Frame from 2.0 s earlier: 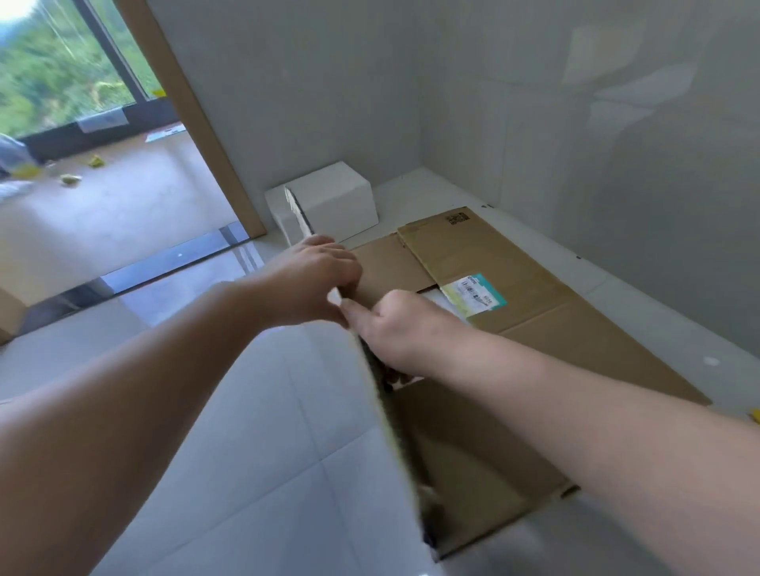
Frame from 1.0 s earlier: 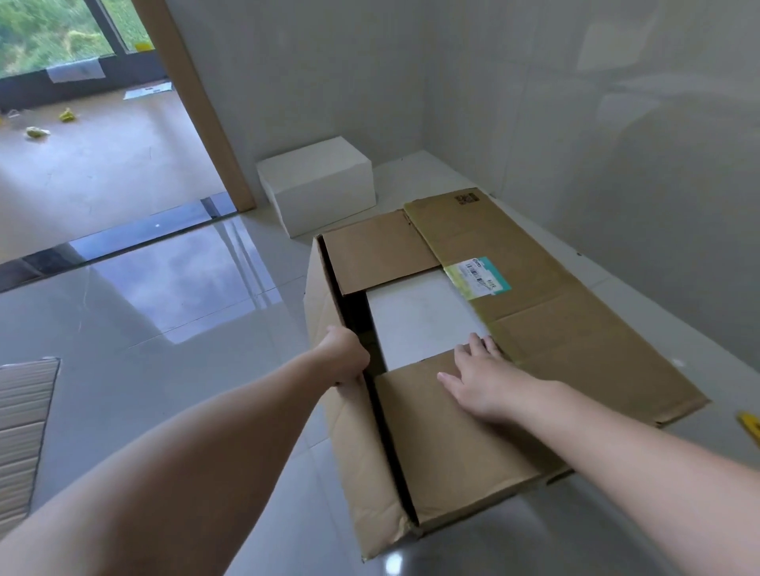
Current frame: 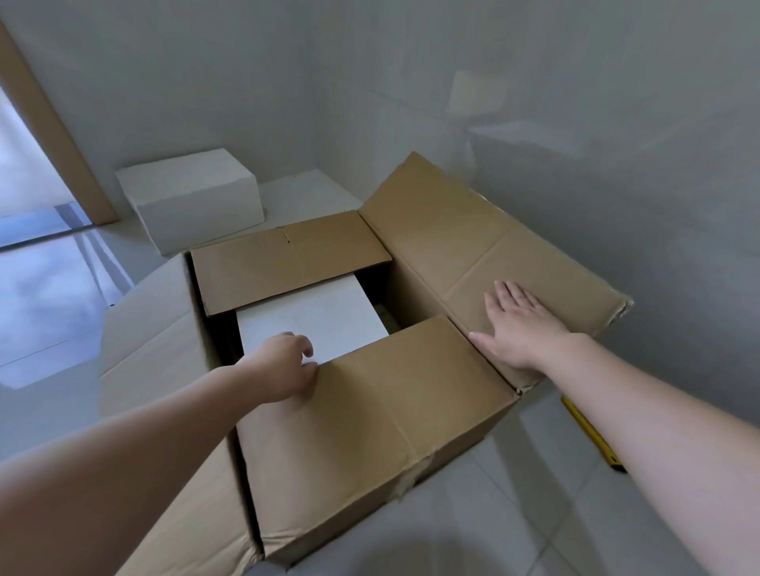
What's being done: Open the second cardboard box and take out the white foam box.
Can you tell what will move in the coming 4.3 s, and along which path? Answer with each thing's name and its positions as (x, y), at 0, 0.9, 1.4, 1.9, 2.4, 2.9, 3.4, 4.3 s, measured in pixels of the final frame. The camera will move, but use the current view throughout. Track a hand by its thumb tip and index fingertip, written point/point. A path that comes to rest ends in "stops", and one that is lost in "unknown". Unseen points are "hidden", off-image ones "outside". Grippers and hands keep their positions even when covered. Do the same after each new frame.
brown cardboard box: (344, 362) (324, 377) (333, 417) (365, 447) (356, 471) (350, 495) (352, 403) (348, 351)
left hand: (314, 358)/(310, 350) (335, 333)/(332, 342) (403, 401)/(364, 421) (419, 539)/(379, 506) outside/(393, 565) (412, 444)/(406, 448) (324, 363)/(308, 328) (258, 284)/(255, 254)
right hand: (470, 327)/(489, 286) (380, 322)/(393, 337) (449, 372)/(508, 369) (445, 510)/(462, 468) (423, 541)/(467, 512) (390, 400)/(397, 408) (354, 358)/(359, 342) (341, 307)/(348, 295)

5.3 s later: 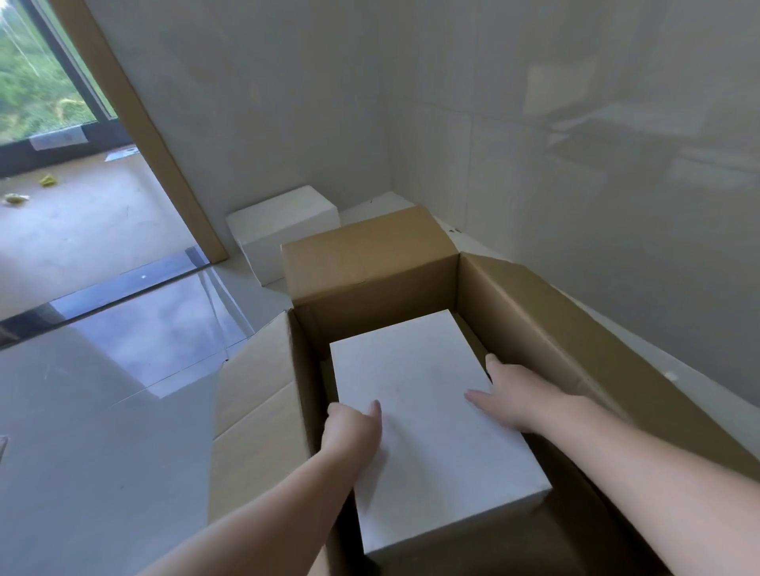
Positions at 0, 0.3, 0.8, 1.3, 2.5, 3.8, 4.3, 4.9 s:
white foam box: (427, 428) (429, 425) (441, 354) hidden outside (268, 181) (269, 180) (282, 181)
white foam box: (279, 226) (279, 226) (279, 226) (279, 226) (279, 226) (279, 226) (279, 226) (251, 230)
left hand: (374, 399)/(344, 413) (386, 398)/(378, 422) (383, 326)/(384, 342) unknown
right hand: (464, 387)/(485, 360) (447, 378)/(484, 371) (461, 317)/(475, 317) unknown

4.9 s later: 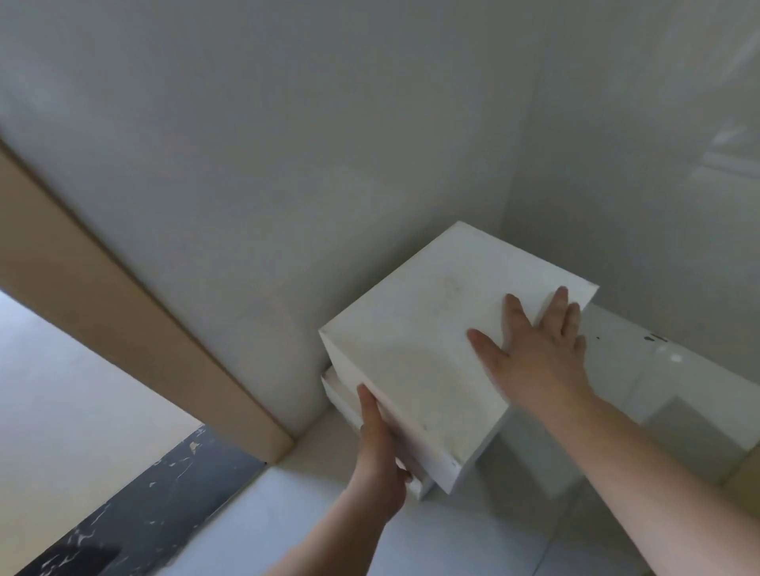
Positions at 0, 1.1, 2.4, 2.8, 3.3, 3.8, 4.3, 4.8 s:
brown cardboard box: (746, 481) (746, 481) (746, 481) (746, 481) (746, 481) (746, 481) (746, 481) outside
white foam box: (445, 344) (519, 231) (507, 232) stops
white foam box: (356, 416) (465, 321) (489, 324) stops
left hand: (362, 382)/(395, 397) (481, 250)/(481, 283) (519, 306)/(513, 343) outside unknown
right hand: (474, 328)/(513, 290) (547, 217)/(602, 215) (685, 198)/(658, 254) unknown

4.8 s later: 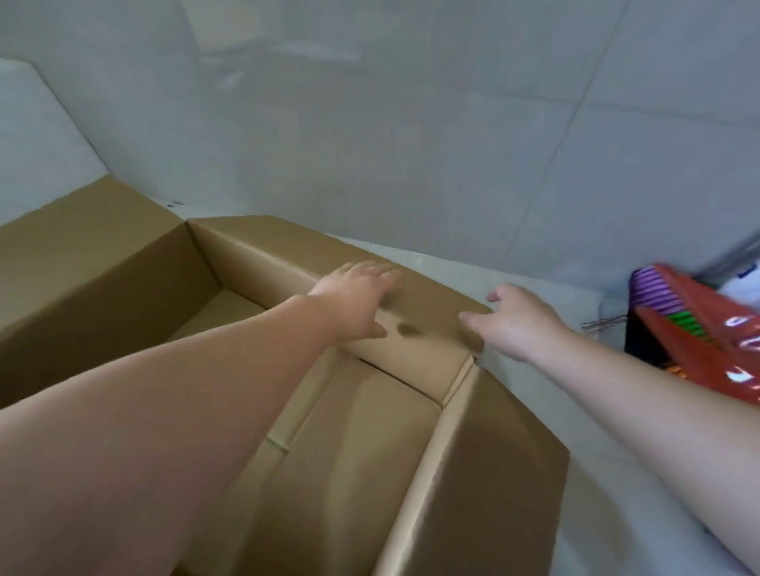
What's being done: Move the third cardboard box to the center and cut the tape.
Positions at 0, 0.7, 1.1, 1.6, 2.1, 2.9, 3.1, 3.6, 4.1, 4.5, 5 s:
brown cardboard box: (315, 404) (288, 405) (254, 244) (195, 209) (205, 264) (224, 424) (189, 400) stops
yellow utility knife: hidden (480, 317) (480, 317) (480, 317) (480, 317) (480, 317) (480, 317) (480, 317) (480, 317) (490, 289) (488, 290)
left hand: (385, 328)/(398, 269) (381, 329)/(376, 326) outside (133, 319)/(134, 225) (54, 98)/(9, 30) (287, 351)/(275, 321) (346, 339)/(323, 299) (401, 328)/(375, 296) (389, 299)/(369, 323) (381, 301)/(366, 325) (384, 291)/(373, 318)
right hand: (459, 313)/(488, 301) (422, 480)/(423, 464) (402, 213)/(465, 111) (339, 296)/(367, 195) (477, 259)/(499, 169) (431, 300)/(396, 284) (422, 329)/(397, 306) (452, 345)/(438, 322) (463, 327)/(453, 316) (491, 317)/(486, 311) (478, 331)/(479, 325)

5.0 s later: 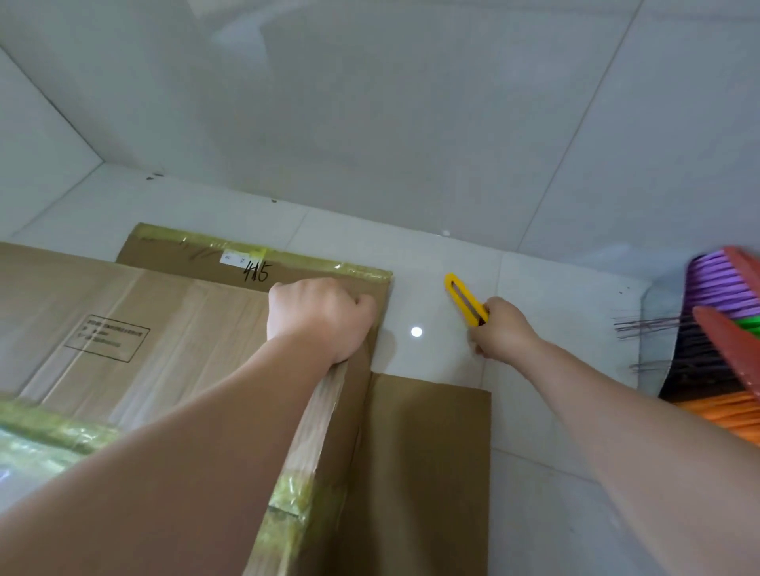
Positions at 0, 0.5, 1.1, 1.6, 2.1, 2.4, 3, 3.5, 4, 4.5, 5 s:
brown cardboard box: (178, 392) (178, 392) (178, 392) (178, 392) (178, 392) (129, 422) (106, 419) (11, 485) stops
yellow utility knife: (469, 304) hidden hidden hidden outside outside outside outside outside outside outside
left hand: (353, 289)/(338, 322) (335, 234)/(381, 264) (241, 221)/(346, 278) (288, 397)/(307, 359) outside/(276, 438) outside outside/(340, 484) outside/(270, 447) (251, 541)/(260, 426) (246, 533)/(254, 429) (246, 531)/(257, 425)
right hand: (481, 331)/(483, 324) (373, 328)/(352, 314) (271, 290)/(252, 360) (388, 386)/(365, 394) (391, 476)/(377, 455) (382, 479)/(368, 457) (386, 398)/(372, 385) (395, 427)/(386, 444) (400, 441)/(390, 456) (390, 455)/(381, 471) (391, 503)/(381, 519)

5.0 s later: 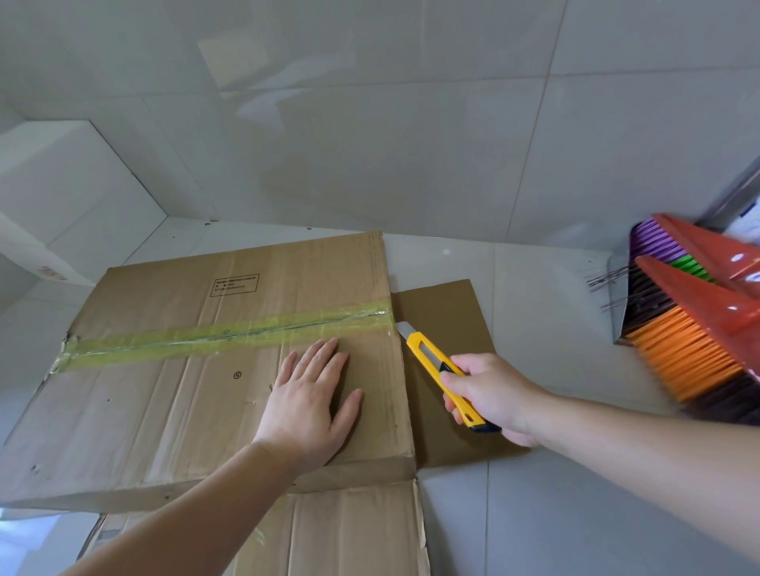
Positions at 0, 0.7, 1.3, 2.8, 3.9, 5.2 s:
brown cardboard box: (232, 362) (237, 361) (248, 356) (231, 372) (239, 354) (171, 383)
yellow utility knife: (449, 380) (457, 342) (431, 347) (412, 327) (341, 393) (212, 390)
left hand: (360, 387)/(348, 346) (384, 389)/(397, 387) (382, 399)/(387, 404) (249, 357)/(262, 350) (54, 413)/(24, 444) (4, 389)/outside
right hand: (441, 374)/(435, 387) (477, 354)/(460, 342) (444, 353)/(423, 322) (411, 339)/(414, 308) (320, 418)/(372, 376) (191, 407)/(222, 428)

